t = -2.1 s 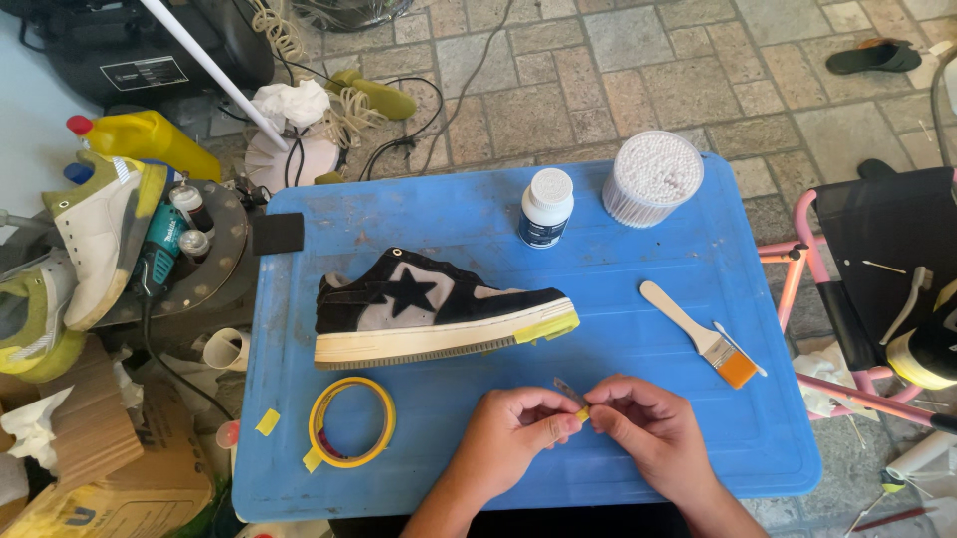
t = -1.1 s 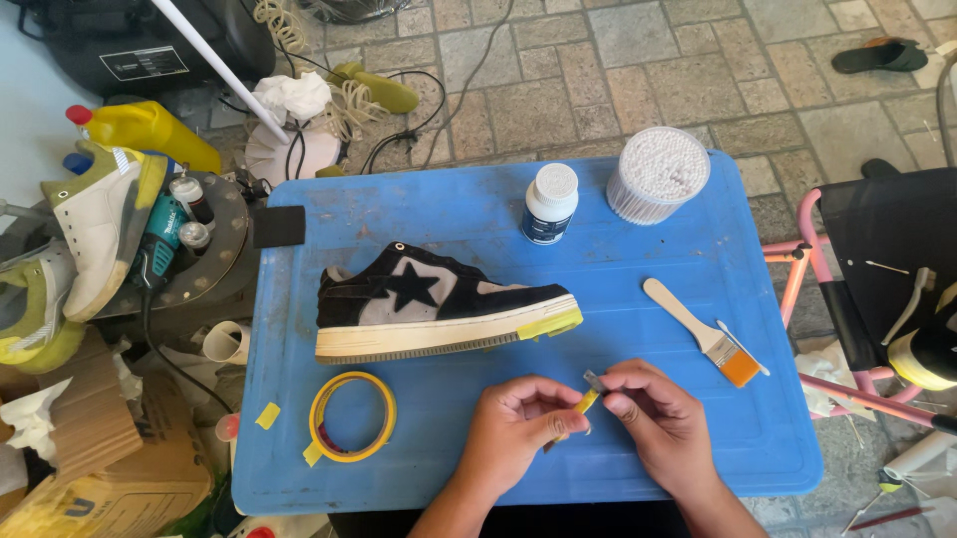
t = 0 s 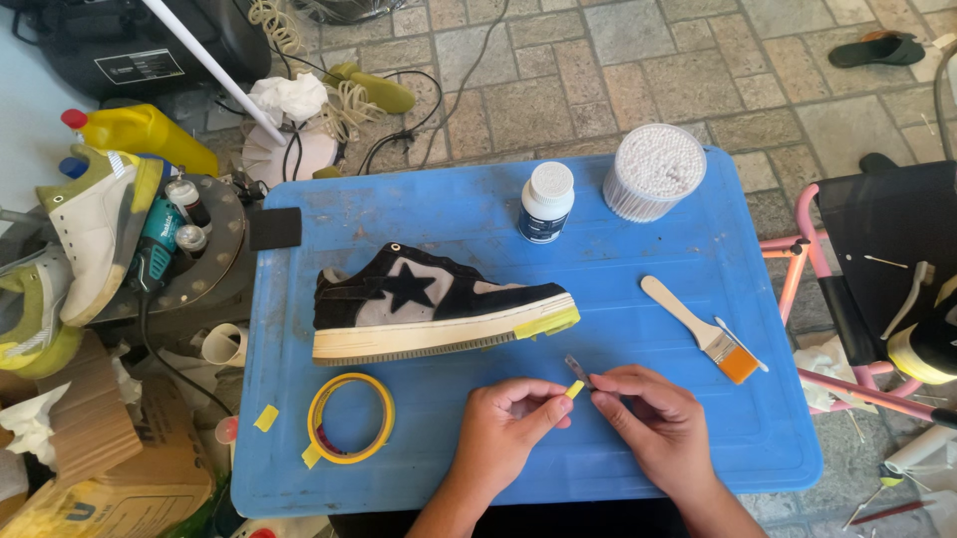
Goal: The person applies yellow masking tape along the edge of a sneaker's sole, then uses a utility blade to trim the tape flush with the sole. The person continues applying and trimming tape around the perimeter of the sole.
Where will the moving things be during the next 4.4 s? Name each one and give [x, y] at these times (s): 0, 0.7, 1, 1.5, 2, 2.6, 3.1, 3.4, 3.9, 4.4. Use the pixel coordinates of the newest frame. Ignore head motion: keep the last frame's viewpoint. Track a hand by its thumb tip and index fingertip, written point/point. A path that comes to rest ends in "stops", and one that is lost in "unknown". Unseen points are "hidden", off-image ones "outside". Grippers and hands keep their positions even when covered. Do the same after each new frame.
bare metal utility blade: [579, 372] [579, 369] [577, 371] [574, 374] [571, 381] [570, 379] [576, 373] [567, 386] [560, 381] [555, 377]
left hand: [568, 402]/[568, 394] [569, 395]/[567, 389] [567, 395]/[565, 389] [568, 404]/[566, 397] [567, 407]/[566, 400] [560, 400]/[558, 395] [559, 395]/[557, 393] [557, 392]/[555, 390] [557, 394]/[556, 390] [551, 388]/[554, 386]
right hand: [599, 403]/[593, 381] [597, 403]/[594, 377] [595, 403]/[591, 378] [593, 406]/[588, 384] [591, 407]/[584, 386] [590, 409]/[584, 388] [592, 403]/[594, 384] [587, 417]/[580, 393] [574, 418]/[570, 395] [565, 414]/[563, 399]

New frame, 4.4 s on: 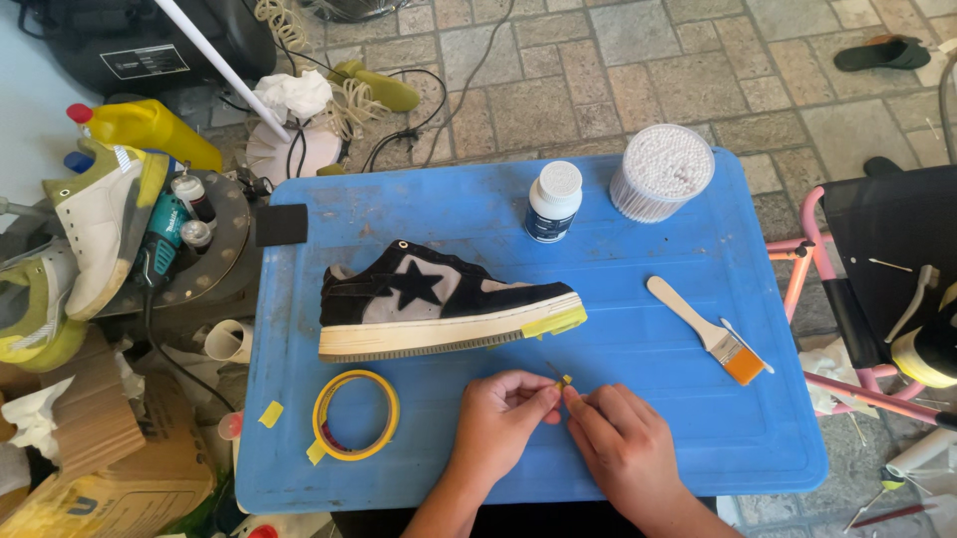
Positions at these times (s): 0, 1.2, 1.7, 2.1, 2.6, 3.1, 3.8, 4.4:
bare metal utility blade: [559, 377] [559, 383] [571, 376] [587, 382] [566, 390] [564, 389] [584, 390] [568, 397]
small blade with yellow tape: [562, 384] [559, 397] [567, 411] [554, 394] [554, 396] [558, 399] [546, 395] [543, 405]
left hand: [555, 387]/[558, 385] [553, 395]/[514, 406] [563, 411]/[522, 420] [547, 400]/[522, 406] [549, 400]/[513, 415] [555, 403]/[518, 426] [548, 400]/[536, 392] [555, 405]/[540, 406]
right hand: [569, 413]/[567, 398] [566, 416]/[578, 421] [571, 404]/[585, 414] [597, 410]/[603, 381] [580, 429]/[576, 402] [574, 423]/[575, 405] [598, 413]/[602, 397] [579, 429]/[580, 408]

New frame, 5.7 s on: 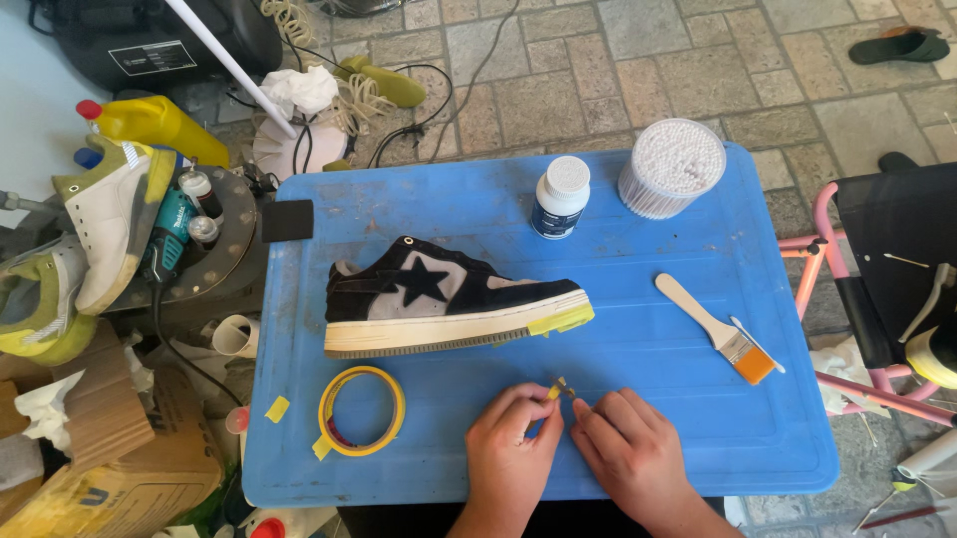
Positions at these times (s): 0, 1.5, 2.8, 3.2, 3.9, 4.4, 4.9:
black and grey star sneaker: [449, 302] [449, 302] [465, 337] stops
small blade with yellow tape: [552, 395] [598, 366] [597, 358] [582, 386] [577, 394] stops
left hand: [558, 404]/[545, 407] [511, 352]/[501, 252] [540, 372]/[537, 303] [566, 400]/[543, 323] [567, 395]/[547, 327] stops
right hand: [575, 418]/[581, 416] [616, 356]/[605, 346] [607, 373]/[605, 349] [606, 409]/[594, 379] [599, 417]/[591, 382] stops

